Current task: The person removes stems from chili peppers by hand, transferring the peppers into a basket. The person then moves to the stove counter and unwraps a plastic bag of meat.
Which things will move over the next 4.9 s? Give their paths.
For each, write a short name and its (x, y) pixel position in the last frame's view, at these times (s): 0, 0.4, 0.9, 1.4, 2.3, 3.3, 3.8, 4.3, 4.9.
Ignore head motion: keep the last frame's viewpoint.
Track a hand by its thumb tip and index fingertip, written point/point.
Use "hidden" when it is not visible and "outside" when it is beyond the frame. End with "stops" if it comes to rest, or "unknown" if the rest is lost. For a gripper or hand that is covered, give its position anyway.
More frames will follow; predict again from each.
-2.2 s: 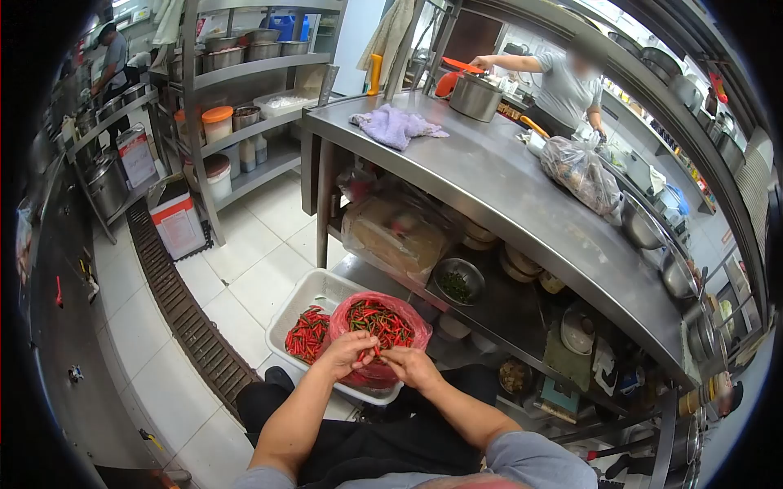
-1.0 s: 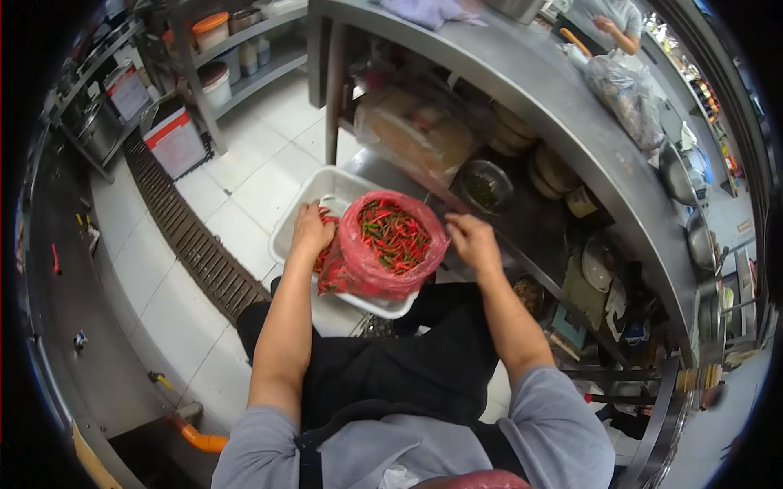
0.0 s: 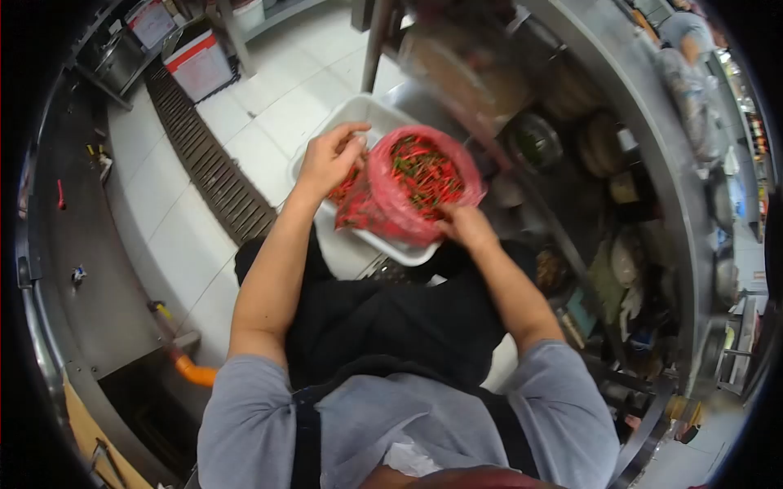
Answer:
red chili pepper: hidden hidden (430, 207) (441, 191) (424, 192) hidden hidden hidden hidden
red chili pepper: hidden hidden hidden hidden hidden (434, 190) (430, 188) (396, 152) hidden
left hand: (362, 146)/(366, 136) (407, 206)/(404, 205) (403, 193)/(407, 186) (438, 187)/(436, 181) (429, 177)/(422, 188) (435, 180)/(432, 184) (431, 173)/(425, 185) (392, 141)/(399, 142) (402, 155)/(401, 153)
right hand: (441, 225)/(440, 209) (431, 225)/(432, 215) (442, 209)/(445, 205) (448, 195)/(449, 189) (436, 203)/(434, 195) (440, 189)/(434, 186) (439, 192)/(433, 188) (554, 143)/(556, 133) (418, 212)/(424, 210)

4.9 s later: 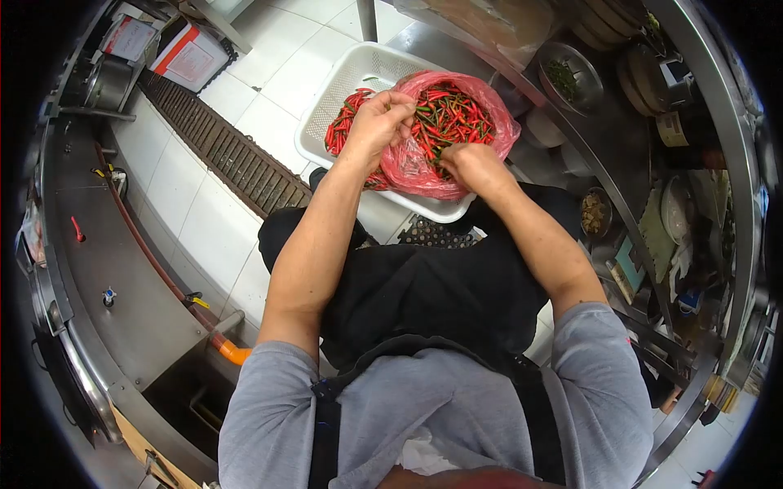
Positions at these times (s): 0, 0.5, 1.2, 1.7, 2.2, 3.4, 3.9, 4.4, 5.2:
orange-red chili pepper: hidden hidden hidden (442, 161) (462, 137) (451, 143) hidden hidden hidden
left hand: (413, 104)/(412, 102) (434, 121)/(435, 120) (450, 123)/(452, 124) (429, 107)/(436, 115) (459, 133)/(453, 130) (450, 150)/(441, 144) (368, 80)/(362, 77) (373, 88)/(371, 71) (444, 117)/(445, 115)
right hand: (444, 164)/(451, 161) (484, 121)/(483, 126) (458, 141)/(457, 142) (461, 143)/(457, 141) (480, 126)/(475, 121) (463, 141)/(458, 141) (599, 71)/(604, 61) (427, 148)/(429, 139) (464, 125)/(458, 122)

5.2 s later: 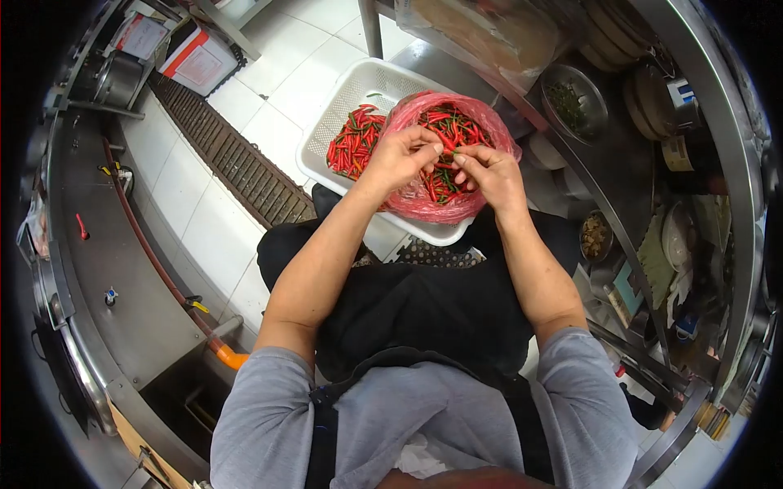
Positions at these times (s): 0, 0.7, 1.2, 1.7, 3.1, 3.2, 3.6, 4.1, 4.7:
red chili pepper: (444, 142) (436, 160) hidden hidden hidden hidden hidden hidden hidden
red chili pepper: hidden (415, 177) (439, 145) (421, 177) hidden hidden hidden hidden hidden
green chili pepper: hidden hidden hidden hidden hidden (463, 157) (458, 160) (445, 159) (438, 175)
left hand: (441, 143)/(442, 141) (438, 138)/(442, 149) (440, 140)/(444, 139) (439, 163)/(430, 173) (398, 123)/(398, 106) (408, 127)/(407, 110) (450, 167)/(456, 147) (443, 164)/(443, 153) (438, 168)/(442, 170)
right hand: (461, 152)/(456, 148) (438, 177)/(434, 173) (454, 160)/(447, 159) (433, 193)/(423, 182) (459, 147)/(463, 152) (466, 141)/(467, 148) (472, 147)/(467, 151) (457, 153)/(459, 157) (449, 171)/(445, 168)

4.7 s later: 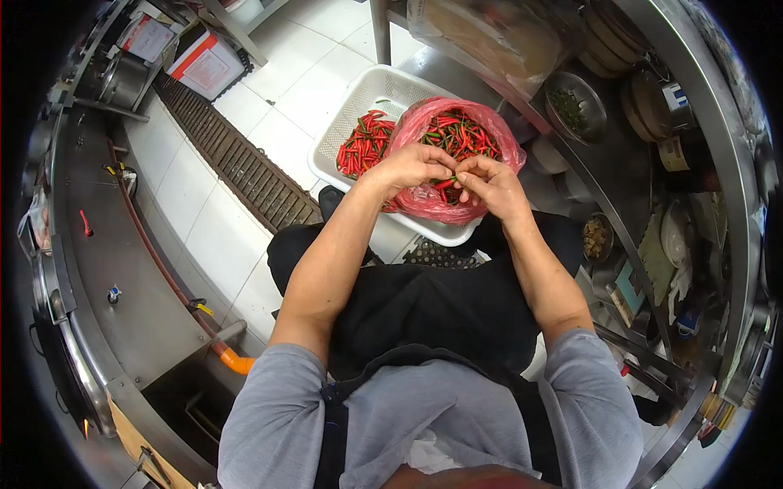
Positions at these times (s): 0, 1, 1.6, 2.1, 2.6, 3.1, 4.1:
left hand: (450, 168)/(453, 170) (453, 159)/(449, 156) (436, 132)/(434, 129) (456, 153)/(455, 153) (460, 152)/(460, 152) (454, 145)/(451, 144) (443, 159)/(444, 151)

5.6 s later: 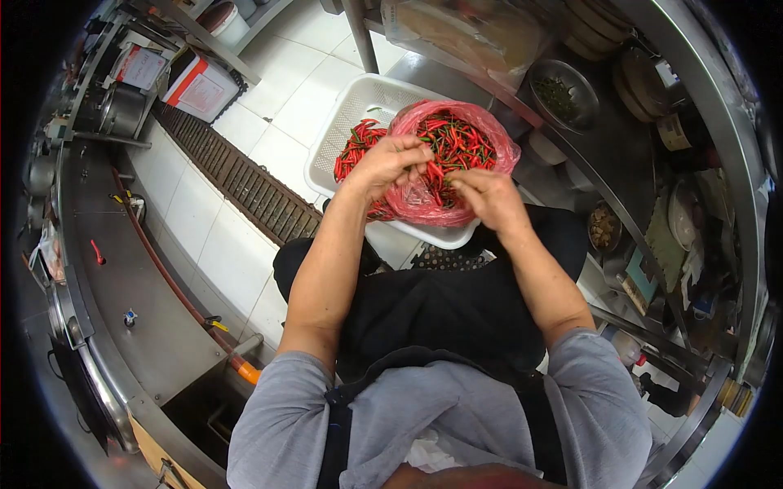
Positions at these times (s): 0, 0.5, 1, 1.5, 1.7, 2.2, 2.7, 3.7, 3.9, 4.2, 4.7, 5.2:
dark green chili pepper: hidden (375, 147) (387, 151) hidden hidden hidden (416, 166) (394, 155) (392, 154) hidden hidden hidden
long red chili pepper: hidden hidden hidden (455, 153) (455, 152) (444, 153) (430, 158) hidden hidden hidden hidden hidden
red chili pepper: hidden hidden hidden hidden hidden hidden hidden hidden hidden hidden (457, 165) (442, 175)
left hand: (430, 152)/(427, 156) (376, 115)/(381, 119) (396, 124)/(397, 127) (417, 139)/(416, 141) (439, 160)/(440, 160) (444, 152)/(446, 156) (429, 146)/(434, 146) (404, 126)/(405, 134) (402, 129)/(403, 134) (402, 132)/(402, 134) (422, 148)/(421, 149) (442, 187)/(440, 185)
right hand: (456, 185)/(452, 176) (595, 86)/(598, 76) (450, 177)/(456, 164) (470, 164)/(472, 168) (468, 162)/(469, 164) (458, 165)/(455, 167) (453, 171)/(446, 173) (586, 87)/(589, 77) (524, 119)/(524, 111) (441, 178)/(455, 173) (458, 173)/(463, 170) (451, 173)/(450, 171)

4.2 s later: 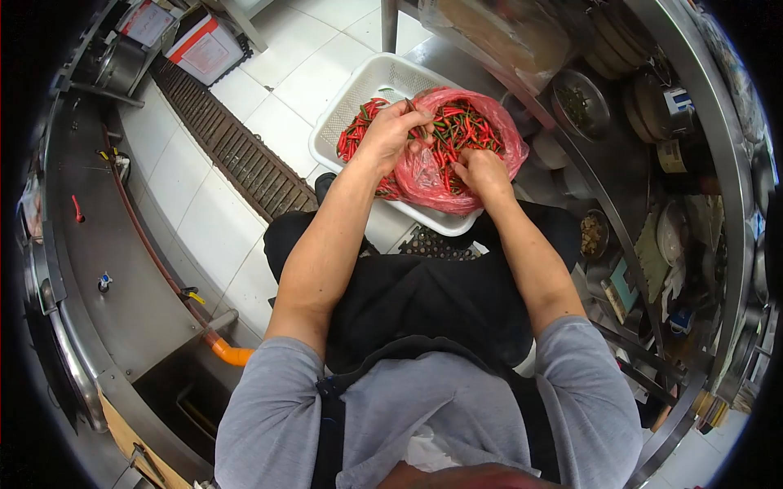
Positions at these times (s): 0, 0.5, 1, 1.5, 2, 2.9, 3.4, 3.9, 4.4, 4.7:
red chili pepper: hidden (470, 153) (458, 160) (451, 180) (451, 190) (480, 197) hidden hidden hidden hidden
left hand: (428, 111)/(427, 114) (444, 130)/(443, 132) (459, 171)/(454, 170) (458, 194)/(451, 198) (461, 197)/(452, 208) (484, 205)/(481, 196) (398, 80)/(390, 85) (381, 128)/(374, 115) (402, 119)/(393, 103) (419, 138)/(406, 108)
right hand: (452, 164)/(466, 162) (471, 161)/(475, 159) (468, 160)/(465, 158) (462, 174)/(460, 173) (465, 181)/(465, 183) (495, 183)/(490, 190) (502, 175)/(501, 188) (579, 147)/(574, 159) (537, 116)/(540, 101) (461, 142)/(463, 130)

